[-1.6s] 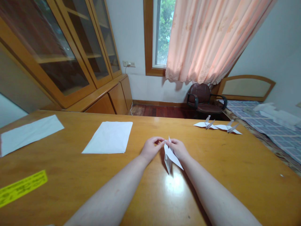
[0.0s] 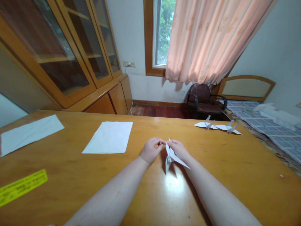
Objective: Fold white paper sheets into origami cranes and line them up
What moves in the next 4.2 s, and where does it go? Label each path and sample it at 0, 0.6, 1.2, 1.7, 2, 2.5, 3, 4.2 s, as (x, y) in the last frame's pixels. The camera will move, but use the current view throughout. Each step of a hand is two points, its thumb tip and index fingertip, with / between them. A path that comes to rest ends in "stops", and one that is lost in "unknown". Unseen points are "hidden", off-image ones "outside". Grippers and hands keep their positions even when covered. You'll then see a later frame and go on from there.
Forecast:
white origami crane: (171, 156) (168, 156) (169, 157) (168, 159) (169, 159) (168, 159) (169, 157) (169, 145)
left hand: (163, 144)/(166, 144) (164, 143)/(165, 142) (165, 142)/(164, 142) (166, 143)/(164, 143) (165, 142)/(165, 144) (165, 143)/(165, 144) (163, 142)/(163, 144) (159, 137)/(159, 142)
right hand: (166, 142)/(168, 148) (166, 143)/(165, 145) (166, 143)/(164, 145) (166, 143)/(167, 148) (167, 144)/(165, 145) (165, 144)/(166, 147) (167, 142)/(168, 146) (172, 138)/(170, 140)

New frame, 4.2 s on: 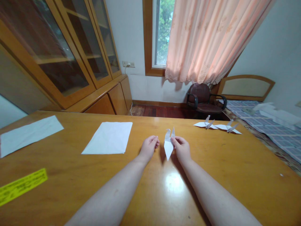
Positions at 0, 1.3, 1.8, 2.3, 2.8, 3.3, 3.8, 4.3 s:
left hand: (159, 137)/(159, 143) (168, 145)/(166, 151) stops

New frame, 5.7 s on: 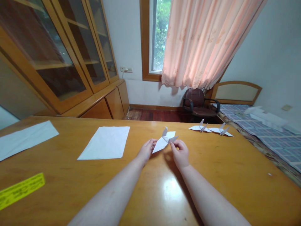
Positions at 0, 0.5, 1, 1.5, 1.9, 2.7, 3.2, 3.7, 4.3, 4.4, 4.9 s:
white origami crane: (165, 141) (225, 140) (229, 141) stops
white paper sheet: (106, 143) (106, 143) (106, 143) (106, 143) (107, 142) (107, 141) (118, 126) (158, 146) (159, 147) stops
left hand: (154, 138)/(159, 142) (154, 139)/(157, 142) (155, 140)/(157, 142) (157, 144)/(157, 144) (104, 137)/(94, 140) (94, 142)/(88, 143) (109, 129)/(107, 127) (144, 146)/(147, 145) (145, 149)/(149, 143) (146, 150)/(148, 143) (146, 149)/(148, 147)
right hand: (171, 142)/(172, 147) (228, 141)/(228, 144) (231, 144)/(232, 145) (214, 145)/(213, 148) (181, 142)/(182, 148) (181, 140)/(180, 145) (179, 140)/(178, 145) (171, 148)/(170, 142) (173, 148)/(171, 147) (175, 147)/(171, 146) (175, 151)/(172, 145)

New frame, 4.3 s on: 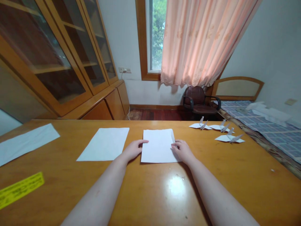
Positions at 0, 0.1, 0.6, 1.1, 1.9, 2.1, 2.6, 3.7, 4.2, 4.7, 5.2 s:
white paper sheet: (159, 146) (160, 146) (160, 145) (156, 136) (160, 141) (161, 142) (161, 141) (161, 142) (165, 148) stops
left hand: (145, 149)/(148, 142) (146, 149)/(148, 143) (146, 148)/(148, 146) (144, 143)/(144, 148) (145, 146)/(147, 147) (145, 145)/(147, 146) (146, 146)/(144, 149) (161, 160)/(162, 147) (169, 169)/(164, 151) (152, 148)/(151, 139) (150, 146)/(145, 137)
right hand: (173, 146)/(171, 146) (175, 145)/(172, 145) (175, 149)/(173, 144) (175, 144)/(175, 146) (175, 145)/(172, 144) (174, 148)/(172, 146) (173, 148)/(172, 146) (175, 147)/(178, 138) (166, 151)/(167, 141) (168, 150)/(172, 140) (176, 145)/(182, 138)

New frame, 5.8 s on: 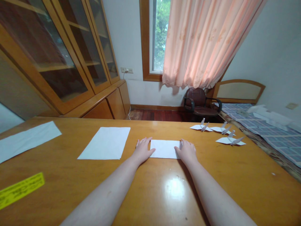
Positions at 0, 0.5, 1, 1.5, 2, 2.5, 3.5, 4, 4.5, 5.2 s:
left hand: (154, 149)/(152, 139) (153, 149)/(151, 139) (158, 156)/(158, 143) (152, 149)/(157, 148) (157, 157)/(159, 151) (165, 176)/(171, 161) (166, 174)/(175, 171) (156, 159)/(162, 154) (155, 156)/(161, 147) (157, 153)/(154, 140)
right hand: (176, 146)/(182, 140) (178, 146)/(183, 138) (180, 147)/(180, 140) (175, 147)/(176, 142) (174, 148)/(170, 144) (171, 150)/(168, 148) (170, 150)/(168, 149) (176, 153)/(169, 151) (171, 151)/(167, 151) (169, 150)/(172, 153)

